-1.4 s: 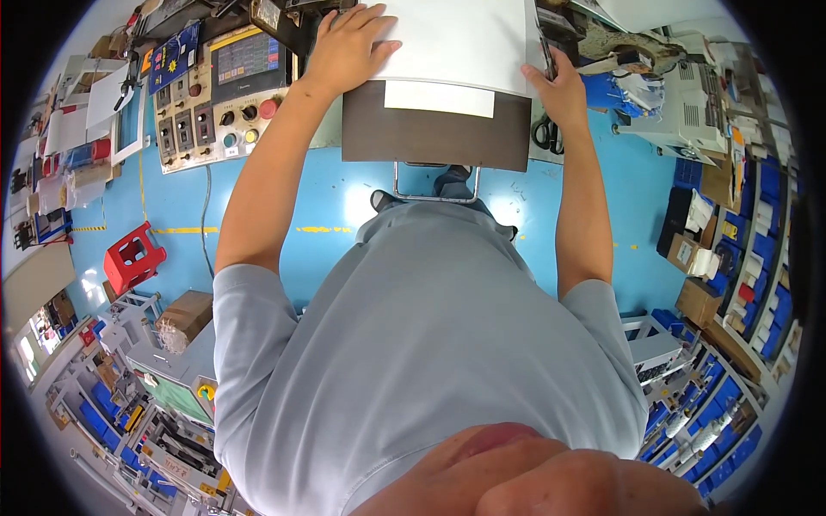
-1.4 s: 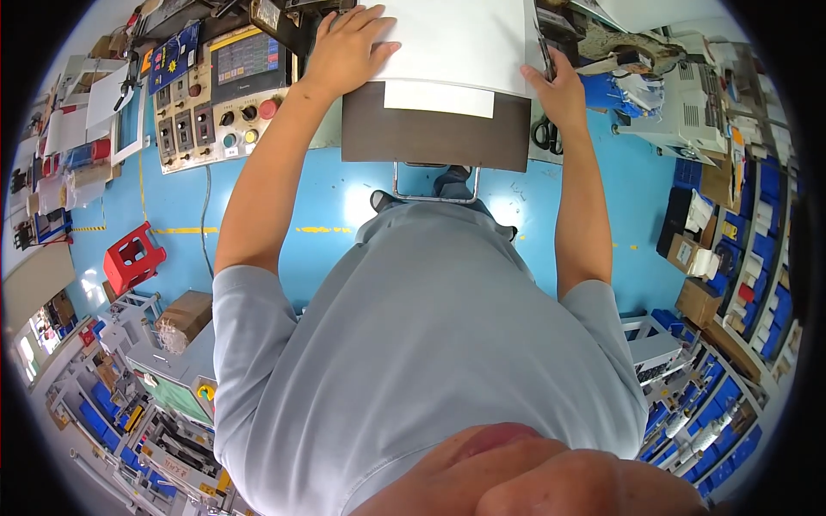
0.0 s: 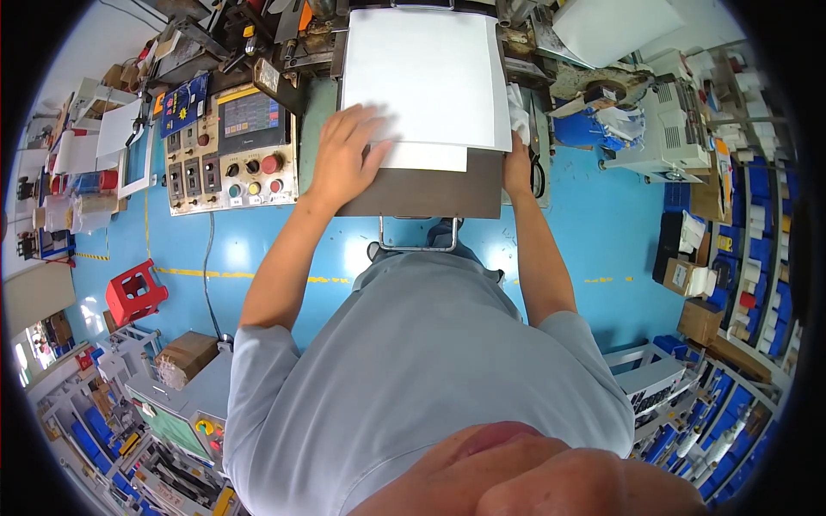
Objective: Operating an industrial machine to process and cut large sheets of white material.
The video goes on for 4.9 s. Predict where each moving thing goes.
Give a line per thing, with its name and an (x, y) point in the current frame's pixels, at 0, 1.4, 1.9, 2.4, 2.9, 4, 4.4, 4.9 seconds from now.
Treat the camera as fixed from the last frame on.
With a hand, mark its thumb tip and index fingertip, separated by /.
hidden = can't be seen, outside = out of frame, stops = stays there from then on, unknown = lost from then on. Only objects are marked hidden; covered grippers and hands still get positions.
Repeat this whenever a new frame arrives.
large glossy white sheet: (425, 80) outside stops
dark brown sliding tray with metal handle: (421, 152) (417, 107) (419, 65) (420, 37) (425, 36) (424, 32) (416, 27) (415, 16)
left hand: (385, 144)/(381, 122) (406, 181)/(411, 178) (411, 161)/(395, 176) (418, 119)/(412, 117) (431, 42)/(414, 18) (429, 39)/(418, 21) (452, 86)/(452, 69) (457, 69)/(456, 53)
right hand: (501, 151)/(513, 130) (401, 195)/(401, 185) (405, 137)/(413, 134) (407, 97)/(417, 96) (409, 94)/(412, 94) (409, 89)/(411, 88) (414, 78)/(419, 77) (410, 63)/(417, 57)

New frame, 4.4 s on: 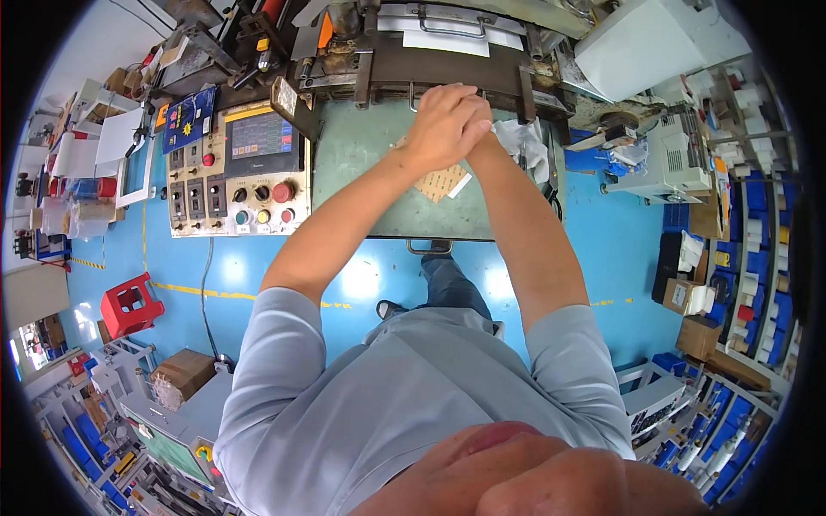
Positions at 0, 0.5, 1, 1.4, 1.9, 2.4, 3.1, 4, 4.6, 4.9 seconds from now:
dark brown sliding tray with metal handle: (447, 54) (443, 41) stops
left hand: (481, 121)/(480, 102) (485, 102)/(483, 85) (399, 196)/(394, 174) (323, 233)/(302, 216) (324, 231)/(305, 214) stops
right hand: (436, 107)/(441, 106) (432, 91)/(438, 84) (438, 75)/(446, 75) (438, 71)/(446, 70) (439, 79)/(444, 77) (445, 77)/(455, 77) (446, 79)/(454, 79) (448, 76)/(459, 74) (447, 80)/(455, 75) (442, 78)/(450, 79)

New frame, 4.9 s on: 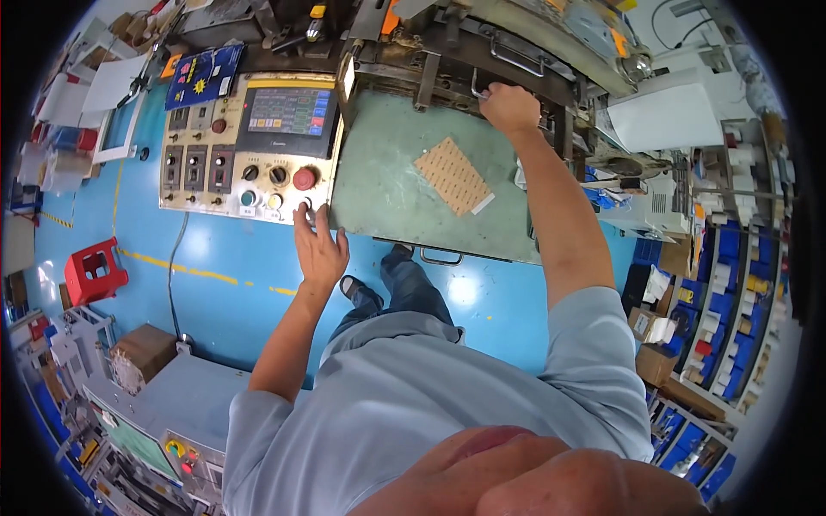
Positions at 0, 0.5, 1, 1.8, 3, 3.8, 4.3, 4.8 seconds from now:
large glossy white sheet: hidden hidden hidden (510, 87) (503, 132) (462, 196) (462, 215) (437, 235)
dark brown sliding tray with metal handle: (510, 64) (510, 64) (505, 63) (504, 143) (486, 202) stops
left hand: (337, 230)/(324, 204) (403, 206)/(397, 182) (409, 199)/(399, 178) (396, 186)/(388, 171) (431, 142)/(431, 125) (343, 241)/(348, 208) (317, 241)/(322, 207) (341, 220)/(338, 181)
right hand: (486, 96)/(491, 97) (484, 95)/(489, 96) (481, 102)/(489, 99) (460, 209)/(470, 211) (498, 283)/(489, 277) (556, 241)/(555, 217) (570, 262)/(563, 236) (555, 234)/(562, 216)

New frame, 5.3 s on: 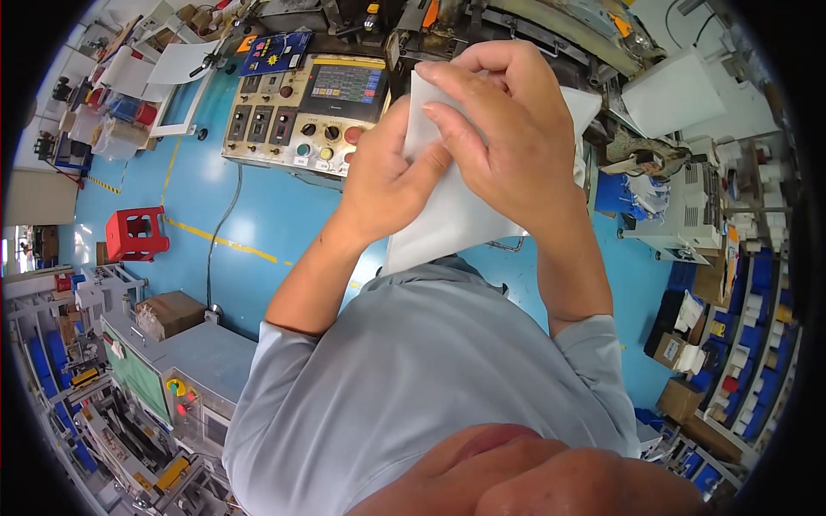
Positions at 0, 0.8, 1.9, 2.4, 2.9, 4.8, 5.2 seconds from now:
large glossy white sheet: (471, 174) (468, 169) (464, 152) (450, 115) (429, 100) (519, 139) (531, 193)
left hand: (447, 141)/(449, 99) (452, 142)/(456, 116) (436, 137)/(444, 88) (395, 57)/(414, 62) (347, 15)/(363, 18) (470, 17)/(494, 18) (510, 220)/(519, 168)
right hand: (440, 114)/(433, 79) (457, 118)/(459, 80) (449, 134)/(477, 119) (448, 147)/(459, 125) (545, 173)/(553, 163) (573, 226)/(556, 181) (574, 254)/(591, 138)

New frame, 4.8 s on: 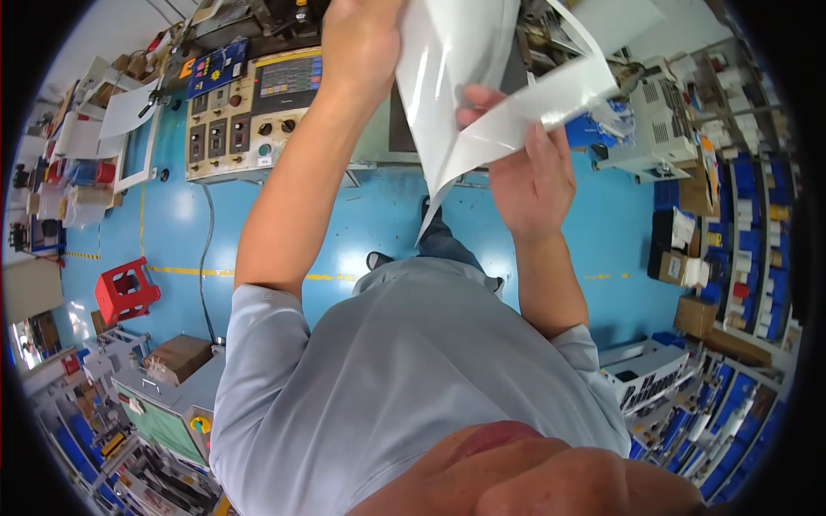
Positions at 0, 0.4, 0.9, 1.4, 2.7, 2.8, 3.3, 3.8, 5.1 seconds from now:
large glossy white sheet: (467, 71) (504, 123) (555, 162) (537, 158) (569, 107) (528, 106) (560, 145) (602, 151) (589, 169)
left hand: outside (477, 133)/(473, 86) (523, 164)/(501, 64) (533, 165)/(511, 88) (456, 126)/(432, 84) (451, 97)/(399, 52) (579, 80)/(567, 58) (617, 111)/(605, 90) (593, 118)/(616, 103)
right hand: (541, 126)/(511, 90) (548, 137)/(531, 40) (609, 131)/(604, 109) (586, 162)/(575, 139) (625, 144)/(629, 126) (611, 153)/(614, 133) (615, 144)/(632, 124) (643, 110)/(677, 97) (625, 144)/(649, 158)

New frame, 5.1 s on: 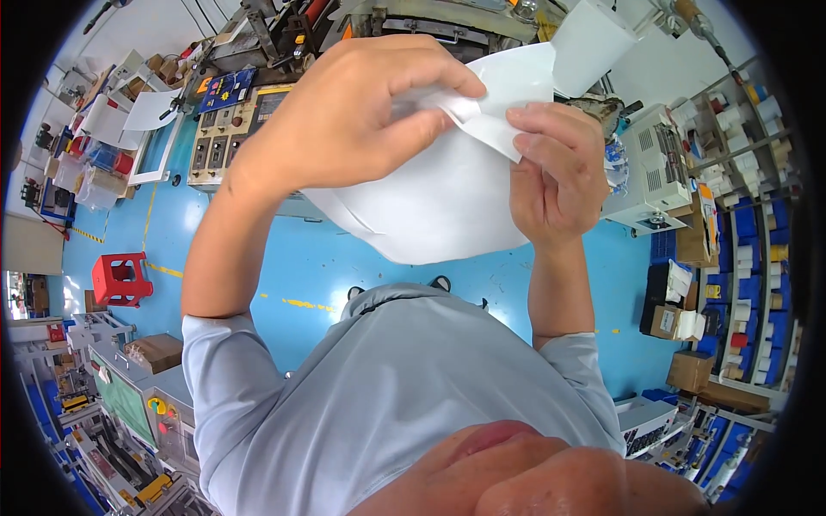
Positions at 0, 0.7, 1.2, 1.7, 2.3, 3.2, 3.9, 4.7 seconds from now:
large glossy white sheet: (445, 161) (450, 146) (438, 157) (423, 161) (418, 179) (430, 138) (438, 126) (438, 119)
left hand: (438, 111)/(463, 91) (436, 72)/(461, 65) (456, 97)/(470, 84) (482, 62)/(495, 52) (461, 61)/(474, 52) (363, 57)/(356, 71) (373, 26)/(366, 39) (376, 8)/(368, 22)
right hand: (509, 140)/(515, 141) (494, 192)/(505, 208) (518, 162)/(607, 149) (580, 157)/(604, 142) (525, 124)/(601, 87) (562, 153)/(590, 153) (578, 198)/(607, 189) (549, 151)/(569, 129)

